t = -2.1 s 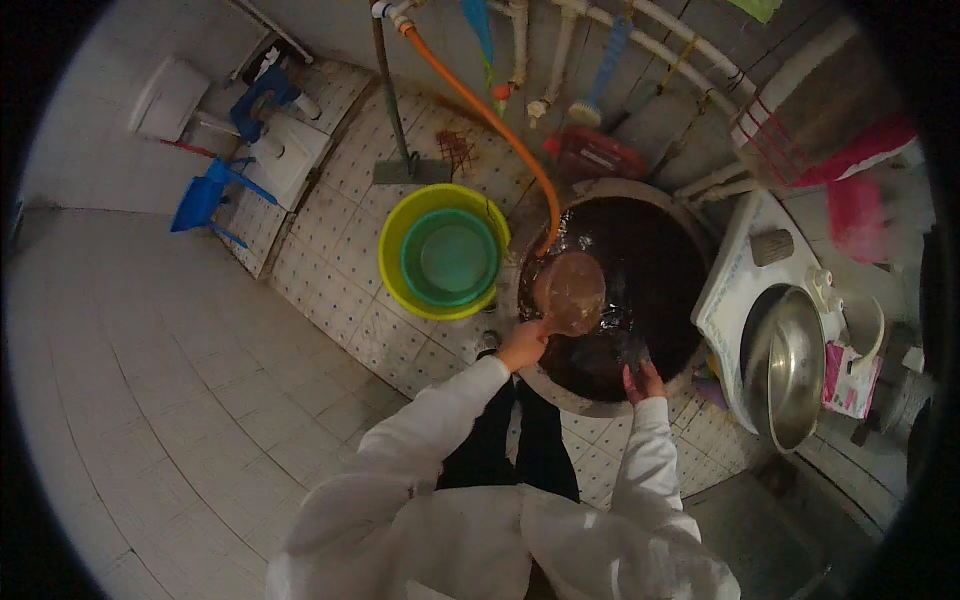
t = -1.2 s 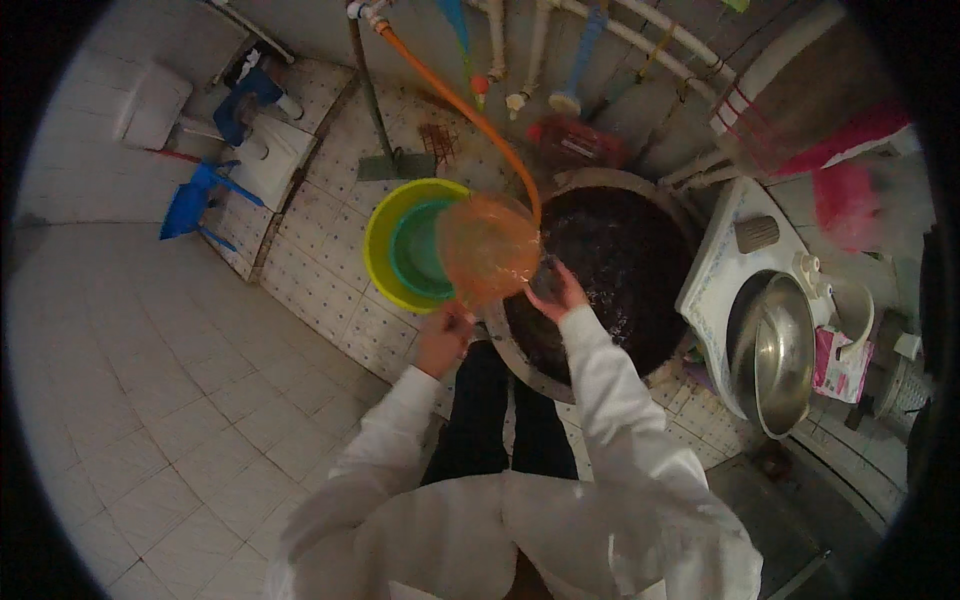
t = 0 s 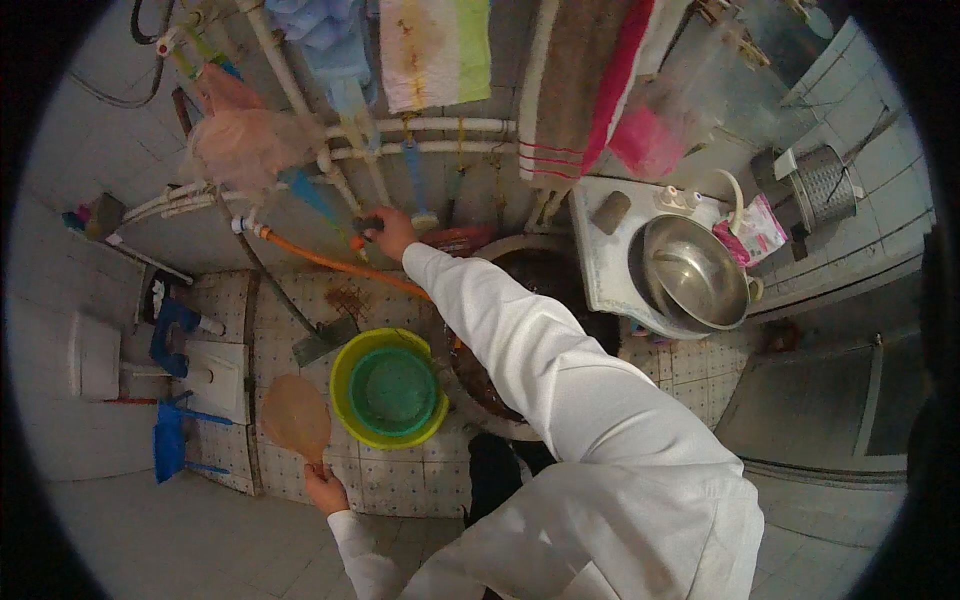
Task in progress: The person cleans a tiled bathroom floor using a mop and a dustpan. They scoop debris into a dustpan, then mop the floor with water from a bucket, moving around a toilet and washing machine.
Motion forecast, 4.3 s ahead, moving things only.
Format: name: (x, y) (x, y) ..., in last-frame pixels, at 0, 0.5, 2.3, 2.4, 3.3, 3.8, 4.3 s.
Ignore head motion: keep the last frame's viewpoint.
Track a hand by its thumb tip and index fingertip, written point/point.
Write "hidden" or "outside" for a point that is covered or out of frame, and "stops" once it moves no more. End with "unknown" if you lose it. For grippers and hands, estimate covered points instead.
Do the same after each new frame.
translucent orange water scoop: (295, 415) (321, 404) (554, 353) (550, 352) (243, 293) (505, 341) (554, 362)
small dark scrubber: (367, 226) hidden (502, 85) (502, 85) hidden hidden hidden
left hand: (325, 467)/(318, 461) (351, 461)/(345, 458) (480, 516)/(476, 515) (477, 516)/(474, 514) (367, 540)/(368, 536) (404, 536)/(405, 533) (434, 552)/(436, 549)
right hand: (370, 234)/(371, 219) (492, 111)/(479, 99) (563, 366)/(563, 373) (559, 367)/(558, 374) (238, 302)/(242, 304) (514, 354)/(514, 359) (562, 371)/(566, 377)

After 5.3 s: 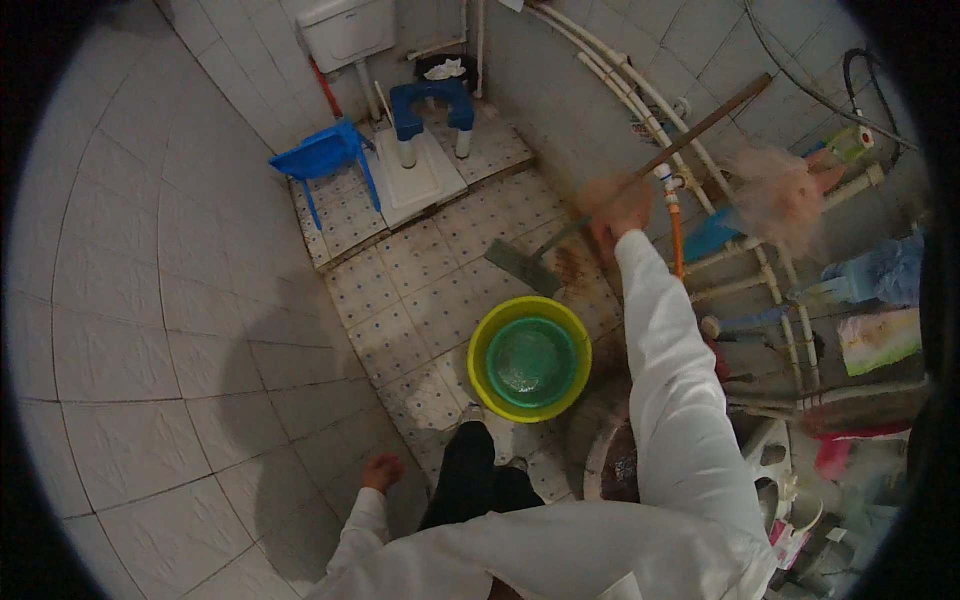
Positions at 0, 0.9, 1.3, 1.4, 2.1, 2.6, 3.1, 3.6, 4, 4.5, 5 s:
translucent orange water scoop: (615, 199) (628, 463) (657, 455) (661, 426) (618, 226) (648, 480) (638, 468) (646, 384) (585, 185) (632, 396) (639, 495)
left hand: (393, 459)/(394, 456) (431, 498)/(435, 494) (422, 458)/(427, 455) (414, 439)/(420, 436) (376, 434)/(378, 428) (461, 474)/(462, 473) (439, 483)/(441, 479) (415, 419)/(418, 414) (355, 412)/(358, 408) (410, 449)/(414, 444) (424, 473)/(428, 472)
right hand: (603, 201)/(606, 200) (620, 480)/(615, 491) (642, 478)/(640, 477) (637, 451)/(639, 446) (599, 257)/(607, 253) (634, 494)/(634, 492) (628, 486)/(621, 490) (627, 401)/(631, 397) (565, 183)/(572, 183) (625, 426)/(623, 427) (621, 495)/(619, 503)

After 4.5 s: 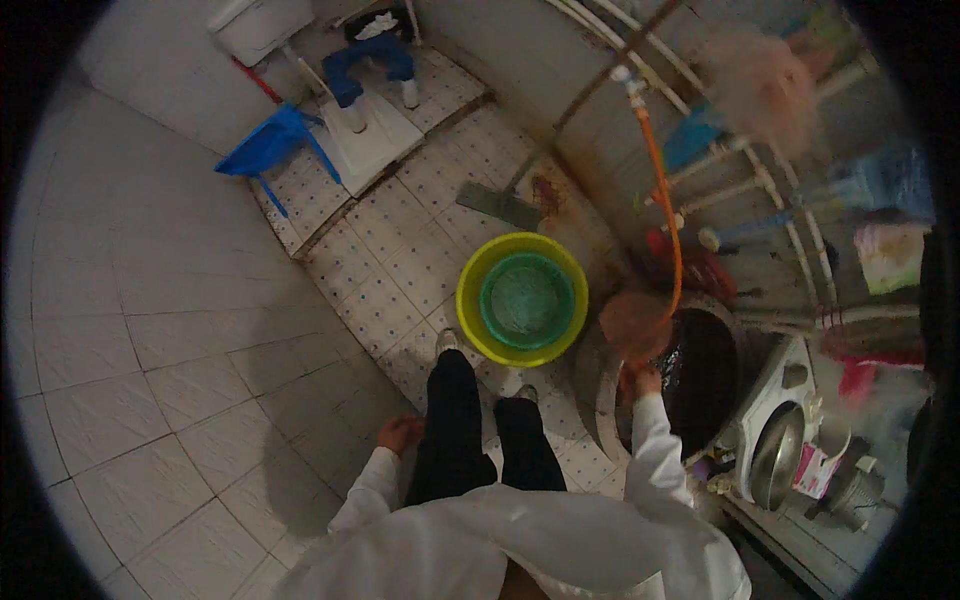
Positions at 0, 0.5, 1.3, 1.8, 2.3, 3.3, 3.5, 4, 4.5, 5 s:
translucent orange water scoop: (634, 325) (660, 428) (615, 226) (595, 81) (655, 408) (668, 363) (602, 245) (628, 217) (655, 409) (663, 393)
left hand: (410, 421)/(413, 416) (430, 443)/(434, 440) (388, 377)/(391, 373) (365, 397)/(367, 394) (438, 421)/(439, 420) (405, 395)/(408, 391) (385, 368)/(388, 364) (356, 366)/(357, 359) (413, 356)/(417, 346) (424, 349)/(426, 344)
right hand: (631, 359)/(630, 360) (642, 429)/(642, 436) (619, 228)/(623, 228) (576, 111)/(587, 111) (643, 430)/(646, 429) (654, 399)/(657, 395) (607, 242)/(612, 237) (626, 202)/(629, 199) (662, 413)/(664, 411) (738, 346)/(735, 348)

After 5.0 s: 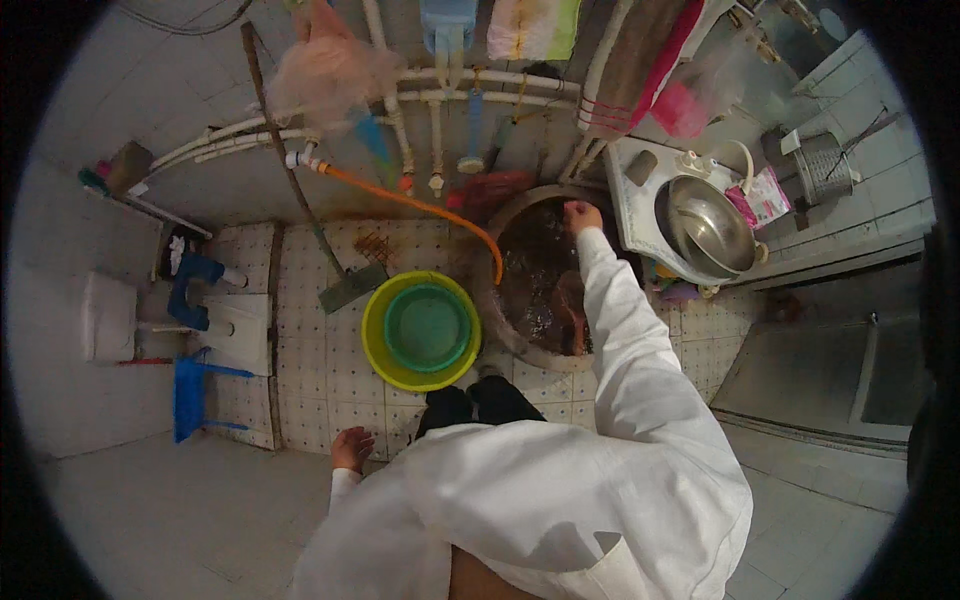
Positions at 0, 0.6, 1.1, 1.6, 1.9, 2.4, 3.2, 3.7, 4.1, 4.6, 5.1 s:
long-handled floor squeegee: (540, 165) (541, 138) (568, 131) (573, 201) (558, 220) (320, 274) (255, 285) (239, 238) (240, 232) (235, 221) (233, 222)
small blue plastic chair: (197, 397) (197, 397) (197, 397) (197, 397) (197, 397) (197, 397) (197, 397) (197, 397) (199, 402) (257, 439) (373, 431)
left hand: (358, 432)/(359, 428) (463, 200)/(470, 187) (527, 157)/(530, 152) (580, 216)/(576, 215) (610, 262)/(602, 254) (420, 346)/(419, 323) (248, 438)/(251, 434) (213, 409)/(219, 409) (192, 415)/(200, 411) (256, 450)/(264, 453) (356, 433)/(376, 434)
right hand: (566, 205)/(568, 207) (549, 130)/(541, 135) (602, 136)/(591, 143) (678, 238)/(649, 269) (669, 271)/(653, 289) (481, 423)/(492, 414) (296, 289)/(300, 292) (259, 241)/(265, 240) (260, 218)/(261, 216) (246, 199)/(247, 196) (242, 201)/(243, 201)

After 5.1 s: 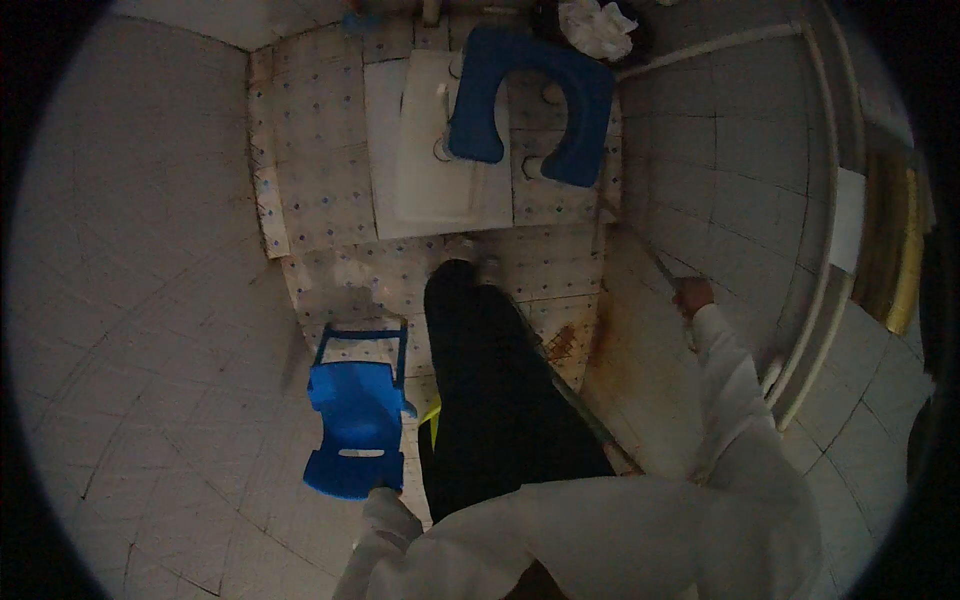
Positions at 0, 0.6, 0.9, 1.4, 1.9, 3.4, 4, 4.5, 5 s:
long-handled floor squeegee: (655, 262) (658, 228) (663, 229) (673, 240) (681, 226) (458, 174) (417, 176) (589, 169) (655, 193)
small blue plastic chair: (357, 412) (385, 415) stops
dark blue U-shaped toilet stool: (531, 102) (531, 102) (520, 96) (570, 234) (571, 297) (603, 317) stops
white toilet cover with long handle: (437, 157) (437, 157) (437, 157) (437, 157) (437, 157) (319, 264) (328, 262) (321, 228) (321, 228)
wastebasket with black liner: (595, 28) (595, 28) (595, 28) (595, 28) (595, 28) (595, 28) (595, 28) (595, 28) (546, 48)
left hand: (370, 472)/(371, 468) (443, 195)/(412, 171) (471, 121)/(416, 108) (516, 274)/(474, 262) (545, 349)/(513, 344) (284, 303)/(282, 299) (318, 323)/(305, 319) (512, 87)/(511, 75) (513, 91)/(506, 89)
right hand: (678, 301)/(677, 292) (691, 259)/(692, 256) (695, 261)/(695, 257) (691, 263)/(694, 259) (716, 253)/(708, 244) (460, 231)/(465, 234) (480, 239)/(479, 235) (613, 237)/(609, 231) (655, 225)/(653, 208)

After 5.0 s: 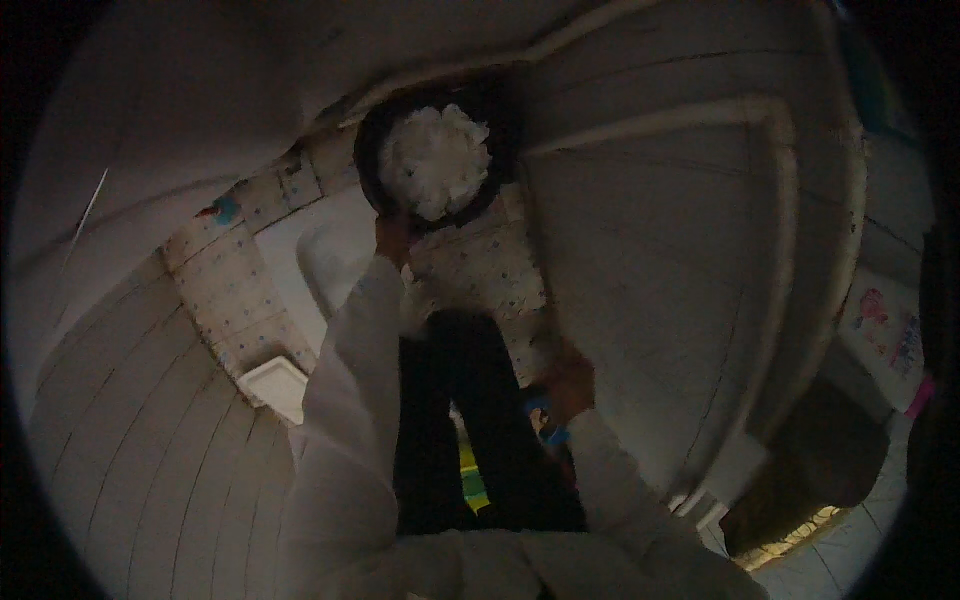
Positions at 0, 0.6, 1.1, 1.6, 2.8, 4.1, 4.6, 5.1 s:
long-handled floor squeegee: (552, 327) (420, 329) (369, 273) hidden (480, 184) (275, 193) (262, 297) (273, 322)
wastebasket with black liner: (435, 159) (287, 438) (283, 445) (284, 444) (285, 443) (308, 435) (314, 434) (321, 442)
left hand: (406, 216)/(402, 209) (344, 476)/(340, 469) (343, 485)/(340, 469) (355, 484)/(349, 475) (352, 484)/(351, 474) (374, 478)/(376, 473) (383, 474)/(380, 470) (386, 478)/(388, 474)
right hand: (546, 365)/(548, 344) (423, 360)/(424, 347) (377, 324)/(386, 315) (418, 281)/(429, 274) (478, 249)/(476, 229) (293, 230)/(301, 207) (293, 341)/(291, 309) (298, 364)/(299, 341)

